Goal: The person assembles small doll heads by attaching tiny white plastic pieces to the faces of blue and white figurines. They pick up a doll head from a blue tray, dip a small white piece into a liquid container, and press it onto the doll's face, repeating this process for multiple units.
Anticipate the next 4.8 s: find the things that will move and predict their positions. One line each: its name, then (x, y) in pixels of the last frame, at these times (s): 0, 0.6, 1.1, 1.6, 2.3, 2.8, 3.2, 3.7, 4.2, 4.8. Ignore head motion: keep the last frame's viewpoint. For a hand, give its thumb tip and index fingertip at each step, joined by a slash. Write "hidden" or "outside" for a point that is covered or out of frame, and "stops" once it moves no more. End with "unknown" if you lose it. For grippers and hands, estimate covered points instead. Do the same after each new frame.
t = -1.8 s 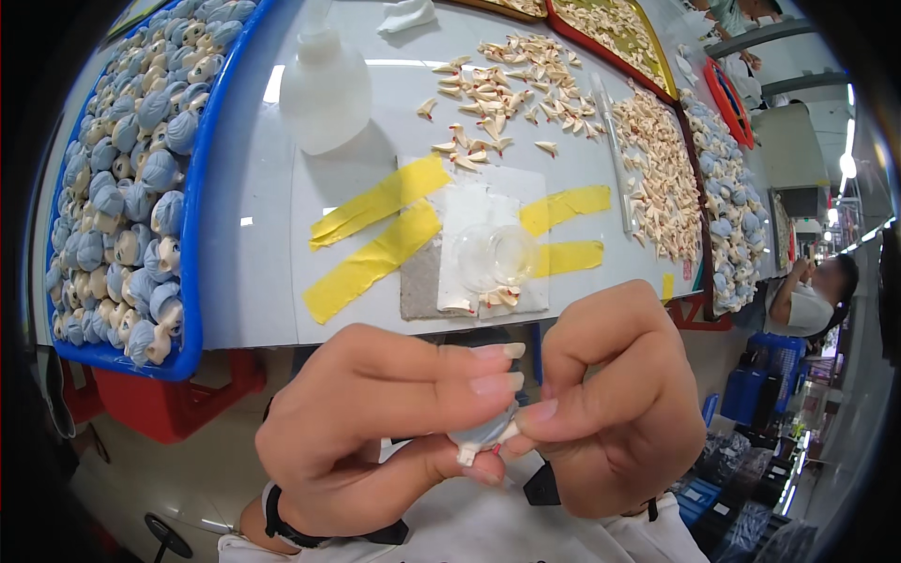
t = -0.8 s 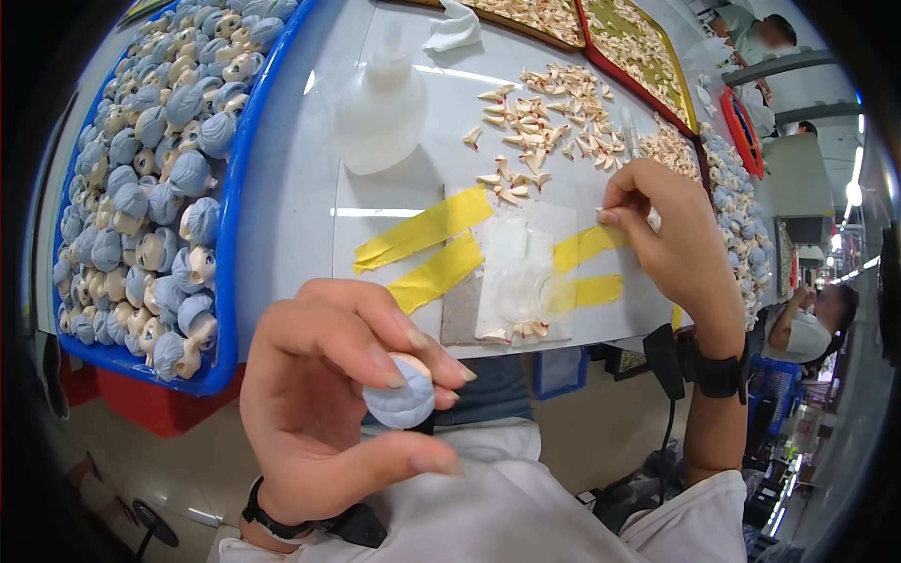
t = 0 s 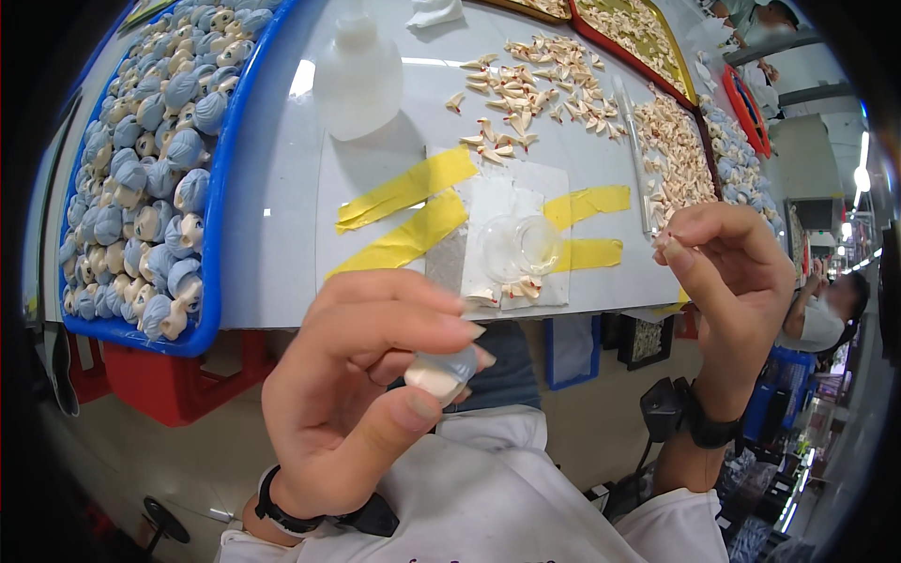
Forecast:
blue-haired doll head: (441, 374) (444, 359) (474, 381) (511, 412) (565, 411) hidden hidden hidden hidden hidden
blue-haired doll head: hidden hidden hidden hidden hidden hidden hidden hidden (95, 194) (128, 252)
small white pointed ear piece: (662, 242) (533, 253) (531, 254) (541, 406) (573, 411) hidden hidden hidden hidden hidden
small white pointed ear piece: hidden hidden hidden hidden hidden hidden hidden hidden (727, 174) (720, 269)
left hand: (441, 412)/(429, 319) (470, 415)/(431, 310) (507, 453)/(469, 329) (548, 499)/(490, 355) (586, 446)/(577, 394) (339, 333)/(332, 273) (98, 204)/(87, 154) (154, 179)/(154, 106) (99, 200)/(102, 174) (155, 259)/(133, 222)
right hand: (673, 250)/(686, 228) (588, 249)/(584, 237) (581, 260)/(581, 247) (534, 408)/(576, 395) (612, 468)/(628, 374) (767, 231)/(769, 222) (773, 225)/(776, 214) (691, 179)/(695, 167) (732, 183)/(736, 178) (722, 270)/(727, 261)

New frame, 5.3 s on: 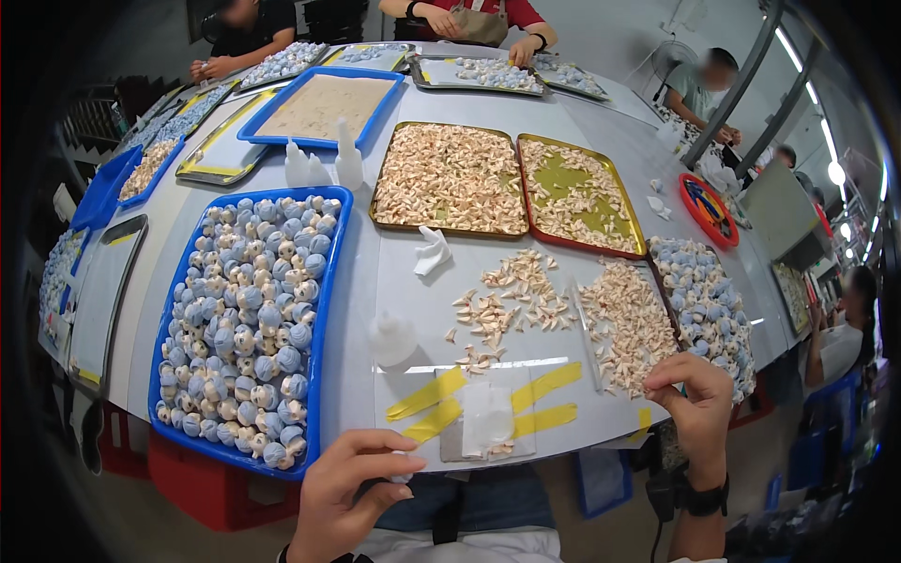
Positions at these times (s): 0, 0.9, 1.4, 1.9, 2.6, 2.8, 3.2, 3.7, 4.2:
blue-haired doll head: (401, 469) (432, 473) (436, 463) (440, 465) (466, 478) (478, 489) (482, 499) (422, 463) (436, 470)
small white pointed ear piece: (648, 391) (657, 399) (567, 394) (507, 432) (524, 479) (502, 501) (461, 487) (413, 467) hidden
left hand: (415, 490)/(409, 463) (443, 494)/(429, 454) (449, 479)/(434, 443) (454, 488)/(441, 445) (484, 513)/(463, 456) (495, 519)/(474, 468) (493, 512)/(473, 478) (453, 495)/(419, 441) (461, 510)/(422, 464)
right hand: (653, 392)/(651, 383) (658, 409)/(670, 395) (571, 398)/(580, 382) (530, 420)/(523, 409) (513, 477)/(531, 459) (488, 507)/(516, 484) (487, 490)/(504, 480) (537, 322)/(537, 313) (624, 401)/(631, 386)

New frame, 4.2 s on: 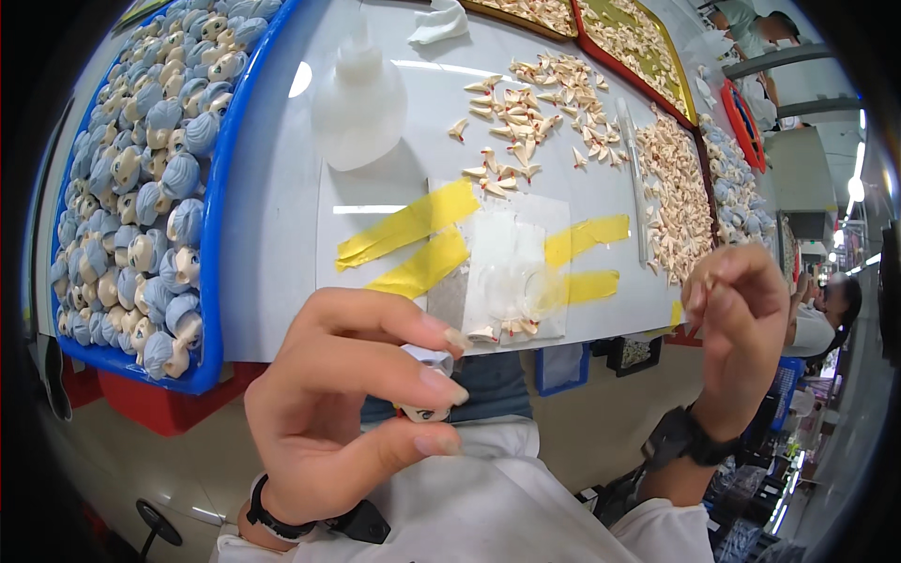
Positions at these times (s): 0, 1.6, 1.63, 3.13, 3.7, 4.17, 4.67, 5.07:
blue-haired doll head: (425, 383) (501, 421) (501, 423) hidden hidden hidden hidden hidden
dark metal tray of doll heads: (736, 194) (736, 194) (736, 194) (706, 221) (711, 221) (731, 121) (659, 18) (644, 7)
left hand: (472, 461)/(398, 371) (553, 481)/(479, 357) (552, 484)/(478, 360) (388, 440)/(394, 432) (295, 377)/(301, 372) (333, 363)/(332, 326) (352, 380)/(351, 327) (358, 394)/(355, 332)
right hand: (710, 293)/(717, 274) (544, 411)/(569, 419) (545, 408)/(564, 420) (730, 320)/(720, 304) (742, 331)/(743, 304) (786, 237)/(782, 217) (693, 42)/(696, 39) (653, 23)/(674, 21)

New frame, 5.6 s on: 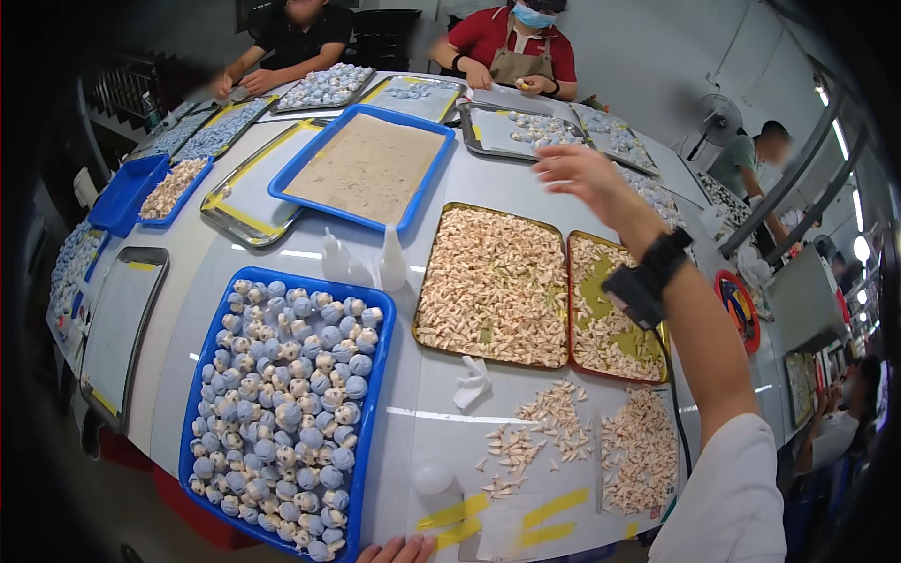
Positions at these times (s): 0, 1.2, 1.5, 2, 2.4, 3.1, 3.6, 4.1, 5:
blue-haired doll head: hidden hidden hidden hidden hidden (256, 442) outside outside outside
small white pointed ear piece: hidden hidden hidden hidden hidden hidden (632, 462) (659, 458) (516, 540)
empty blue tray with beige liner: (366, 165) (752, 442) (716, 441) (714, 431) stops
left hand: outside/(430, 541) outside (268, 481)/(246, 432) (295, 445)/(290, 395) (255, 451)/(264, 420) (251, 450)/(266, 423) outside outside outside/(462, 561)
right hand: (554, 165)/(543, 158) (785, 498)/(790, 474) (756, 482)/(757, 468) (673, 483)/(673, 465) (663, 465)/(664, 461) (653, 464)/(655, 455) (638, 469)/(642, 459) (666, 462)/(667, 457) (539, 533)/(534, 531)

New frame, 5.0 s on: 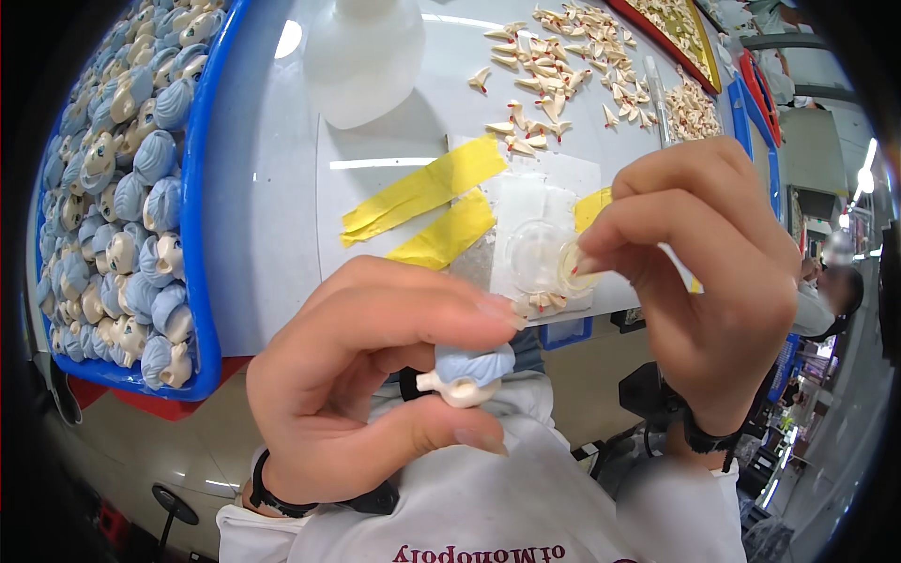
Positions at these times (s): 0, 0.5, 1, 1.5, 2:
blue-haired doll head: (470, 372) (519, 432) (513, 420) (403, 353) (425, 375)
small white pointed ear piece: (579, 263) (552, 444) (530, 427) (395, 382) hidden
small white pointed ear piece: (610, 117) (610, 117) (610, 117) (570, 133) hidden
left hand: (505, 451)/(470, 327) (528, 445)/(530, 380) (510, 433)/(496, 372) (473, 413)/(378, 305) (474, 456)/(416, 349)
right hand: (622, 247)/(629, 232) (559, 416)/(602, 423) (575, 390)/(605, 377) (597, 126)/(598, 113) (764, 281)/(754, 262)

